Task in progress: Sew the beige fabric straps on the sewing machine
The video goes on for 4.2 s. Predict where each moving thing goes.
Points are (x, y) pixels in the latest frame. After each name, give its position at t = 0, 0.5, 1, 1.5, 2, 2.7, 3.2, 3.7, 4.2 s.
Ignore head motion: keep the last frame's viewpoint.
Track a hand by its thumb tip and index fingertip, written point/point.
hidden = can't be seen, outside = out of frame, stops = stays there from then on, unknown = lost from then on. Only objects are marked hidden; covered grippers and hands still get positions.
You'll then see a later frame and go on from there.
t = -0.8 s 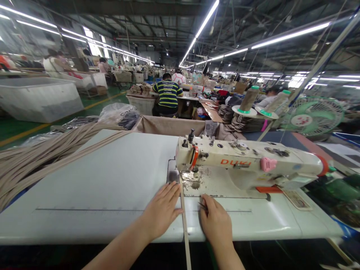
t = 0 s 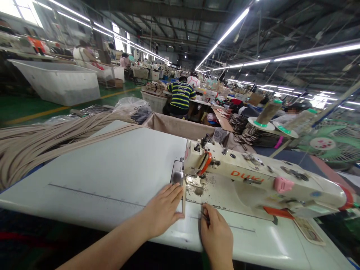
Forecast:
beige fabric strap: (184, 197) (184, 184) (184, 176) (182, 172) (184, 166) (181, 155) (169, 154) (169, 159) (156, 179)
left hand: (184, 215)/(186, 190) (184, 212)/(186, 189) (183, 198)/(187, 183) (181, 196)/(186, 182) (185, 171)/(190, 171) (182, 174)/(183, 174) (179, 180)/(180, 181) (182, 192)/(183, 190) (177, 203)/(178, 192)
right hand: (207, 215)/(204, 205) (207, 214)/(204, 205) (207, 214)/(204, 205) (207, 215)/(205, 206) (207, 216)/(205, 205) (208, 216)/(205, 206) (208, 216)/(205, 207) (208, 217)/(206, 206) (206, 224)/(203, 212)

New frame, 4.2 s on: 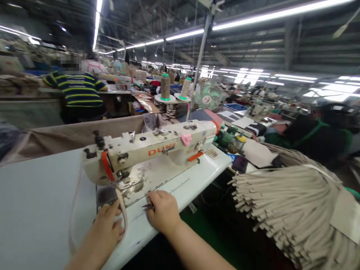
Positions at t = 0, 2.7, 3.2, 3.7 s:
beige fabric strap: (73, 218) hidden (130, 225) (129, 230)
small dark thread snips: (148, 206) (249, 215) (233, 219) hidden
right hand: (154, 207)/(148, 200) (239, 202)/(234, 207) (223, 208)/(221, 213) unknown

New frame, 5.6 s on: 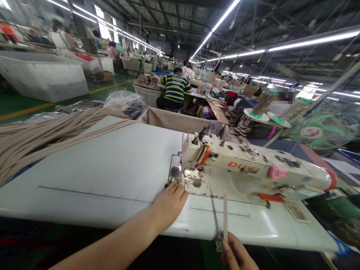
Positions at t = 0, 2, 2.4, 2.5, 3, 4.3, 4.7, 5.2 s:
beige fabric strap: (183, 176) (180, 150) (181, 150) (180, 146) (169, 141) (136, 150) (101, 148) (58, 146)
beige fabric strap: hidden (184, 189) (183, 188) (184, 188) (185, 186) (183, 184) (183, 180) (183, 180)
small dark thread snips: hidden (189, 205) (188, 203) (189, 202) (190, 196) (178, 196) hidden hidden
left hand: (181, 196)/(186, 194) (181, 160)/(186, 155) (183, 159)/(185, 155) (183, 158)/(184, 156) (174, 152)/(171, 156) (118, 178)/(119, 177) unknown

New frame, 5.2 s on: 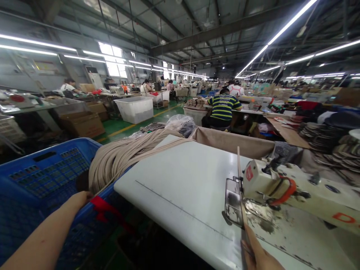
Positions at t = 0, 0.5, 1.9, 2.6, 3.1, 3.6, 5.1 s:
beige fabric strap: (143, 156) (157, 152) hidden hidden hidden hidden hidden
beige fabric strap: (245, 215) (244, 216) (250, 258) (252, 243) (247, 225) (244, 209) (238, 194)
small dark thread snips: hidden hidden (270, 265) (279, 267) (282, 267) stops
left hand: (92, 192)/(93, 198) (122, 169)/(124, 164) (241, 254)/(249, 229) (250, 259)/(255, 229) (251, 255)/(250, 222) (249, 248)/(246, 217) (244, 195)/(251, 193)

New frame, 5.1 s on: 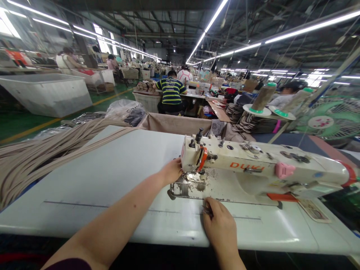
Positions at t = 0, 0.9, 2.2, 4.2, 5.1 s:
beige fabric strap: (182, 168) (167, 152) hidden hidden (179, 209)
small dark thread snips: (208, 210) (208, 210) (214, 216) hidden hidden
left hand: (186, 168)/(192, 164) (178, 177)/(180, 178) unknown

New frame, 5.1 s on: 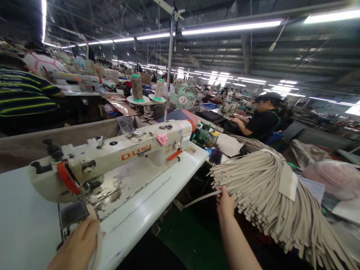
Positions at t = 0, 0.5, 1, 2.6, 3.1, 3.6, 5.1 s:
beige fabric strap: (99, 238) (102, 241) (102, 244) (81, 205) (80, 201) (79, 195) (70, 175)
beige fabric strap: hidden (204, 200) (206, 196) hidden hidden (134, 206) (95, 216)
left hand: (96, 236)/(103, 215) (86, 242)/(99, 222) (84, 237)/(98, 219) (95, 224)/(99, 215) (84, 229)/(95, 211) (84, 219)/(90, 209) (80, 184)/(83, 176)

